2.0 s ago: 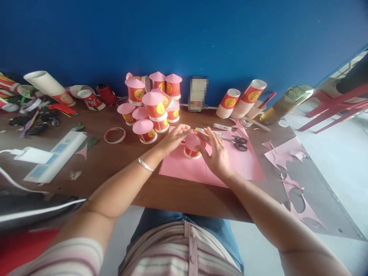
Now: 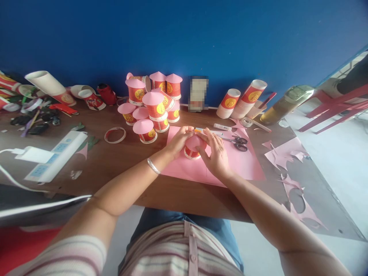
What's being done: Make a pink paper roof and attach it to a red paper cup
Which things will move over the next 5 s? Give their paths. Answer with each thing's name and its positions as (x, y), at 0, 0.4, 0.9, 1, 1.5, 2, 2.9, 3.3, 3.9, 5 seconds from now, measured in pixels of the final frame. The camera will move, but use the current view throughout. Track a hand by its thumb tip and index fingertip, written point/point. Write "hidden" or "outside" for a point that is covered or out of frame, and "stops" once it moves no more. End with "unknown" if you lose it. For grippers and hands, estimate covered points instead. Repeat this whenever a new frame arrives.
left hand: (196, 131)/(193, 129) (187, 122)/(186, 116) (207, 145)/(199, 119) (207, 144)/(199, 121) (202, 138)/(196, 117) (213, 147)/(213, 119) (206, 145)/(202, 124) (203, 144)/(202, 125) (198, 144)/(198, 123) (191, 134)/(190, 117)
right hand: (197, 146)/(203, 127) (204, 143)/(211, 123) (199, 144)/(201, 125) (198, 145)/(200, 125) (211, 141)/(211, 124) (219, 146)/(225, 131) (189, 150)/(197, 127) (190, 151)/(196, 130) (199, 143)/(203, 128) (199, 139)/(208, 119)

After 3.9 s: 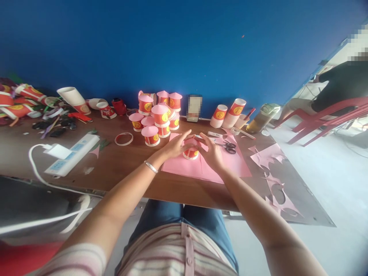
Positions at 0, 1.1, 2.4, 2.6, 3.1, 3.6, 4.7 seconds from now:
left hand: (195, 144)/(194, 129) (189, 136)/(188, 124) (193, 145)/(194, 129) (191, 142)/(191, 126) (190, 142)/(190, 128) (191, 142)/(186, 127) (197, 155)/(193, 143)
right hand: (195, 144)/(198, 133) (195, 140)/(202, 126) (195, 147)/(198, 132) (197, 144)/(201, 130) (196, 145)/(200, 131) (192, 144)/(198, 129) (205, 154)/(207, 142)

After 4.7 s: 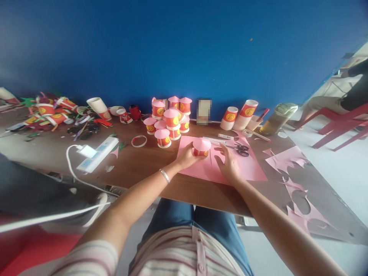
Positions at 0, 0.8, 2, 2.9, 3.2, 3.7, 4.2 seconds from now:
red paper cup with pink roof: (201, 148) (172, 144) (158, 115) (156, 117) stops
left hand: (208, 157)/(203, 144) (179, 153)/(178, 142) (163, 122)/(154, 113) (161, 125)/(155, 118) (159, 125)/(152, 117) (157, 123)/(149, 119) (160, 121)/(145, 114)
right hand: (216, 156)/(218, 143) (213, 158)/(211, 151) (211, 161)/(207, 158) (211, 162)/(206, 157) (211, 162)/(206, 158) (210, 156)/(207, 154) (205, 154)/(202, 154)

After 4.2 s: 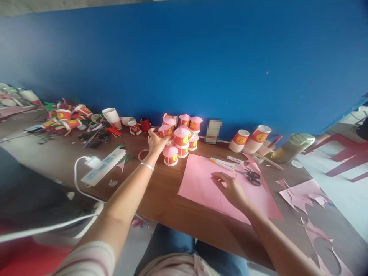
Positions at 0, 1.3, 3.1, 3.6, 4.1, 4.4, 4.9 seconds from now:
red paper cup with pink roof: (182, 136) (182, 136) (180, 135) (173, 122) (181, 125) stops
red paper cup with pink roof: (189, 133) (189, 133) (188, 127) (191, 121) (195, 128) stops
left hand: (170, 137)/(156, 129) (161, 137)/(148, 123) (186, 143)/(176, 125) (179, 131)/(168, 112) (184, 131)/(178, 116) stops
right hand: (214, 179)/(211, 177) (213, 181)/(211, 178) (185, 135)/(187, 119) (192, 127)/(198, 109) (193, 133)/(202, 118) (193, 134)/(202, 120) (191, 134)/(198, 121)

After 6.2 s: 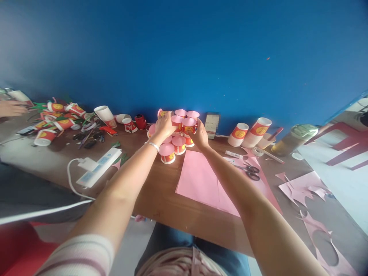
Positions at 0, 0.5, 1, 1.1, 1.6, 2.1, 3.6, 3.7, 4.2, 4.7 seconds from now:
thin roll of tape: (142, 154) (142, 154) (142, 154) (142, 154) (142, 154) (142, 154) (192, 173) (200, 172) (203, 161) (215, 162)
pink paper sheet with cut edge: (252, 188) (252, 188) (252, 188) (252, 188) (252, 188) (252, 188) (252, 188) (252, 188) (264, 190) (261, 197)
left hand: (174, 127)/(172, 114) (176, 125)/(171, 110) (192, 137)/(215, 147) (199, 143)/(215, 151) (209, 184)/(199, 192) (164, 179)/(166, 175) (190, 180)/(189, 182) (197, 178)/(196, 180) (201, 168)/(200, 169) (212, 166)/(208, 168)
right hand: (188, 132)/(196, 118) (195, 137)/(199, 125) (226, 164)/(224, 158) (228, 168)/(225, 162) (222, 177)/(219, 172) (223, 177)/(220, 173) (223, 176)/(220, 173) (223, 178)/(220, 173) (233, 202)/(231, 201) (229, 189)/(226, 182)

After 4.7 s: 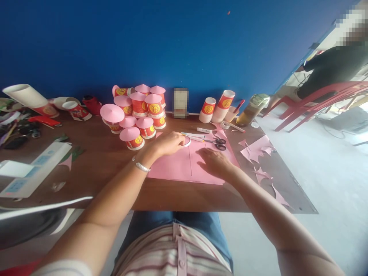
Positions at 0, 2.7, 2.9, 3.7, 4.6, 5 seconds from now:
thin roll of tape: (183, 140) (142, 139) (142, 140) (178, 162) stops
pink paper sheet with cut edge: (214, 162) (201, 153) (190, 155) (193, 161) (190, 162) (188, 159)
left hand: (182, 144)/(177, 148) (143, 148)/(143, 148) (141, 148)/(141, 150) (174, 169)/(172, 172) (158, 153)/(161, 147) (164, 173)/(171, 149)
right hand: (200, 163)/(197, 158) (202, 130)/(201, 132) (204, 138)/(204, 143) (205, 145)/(205, 143) (208, 150)/(207, 143) (185, 172)/(182, 153)

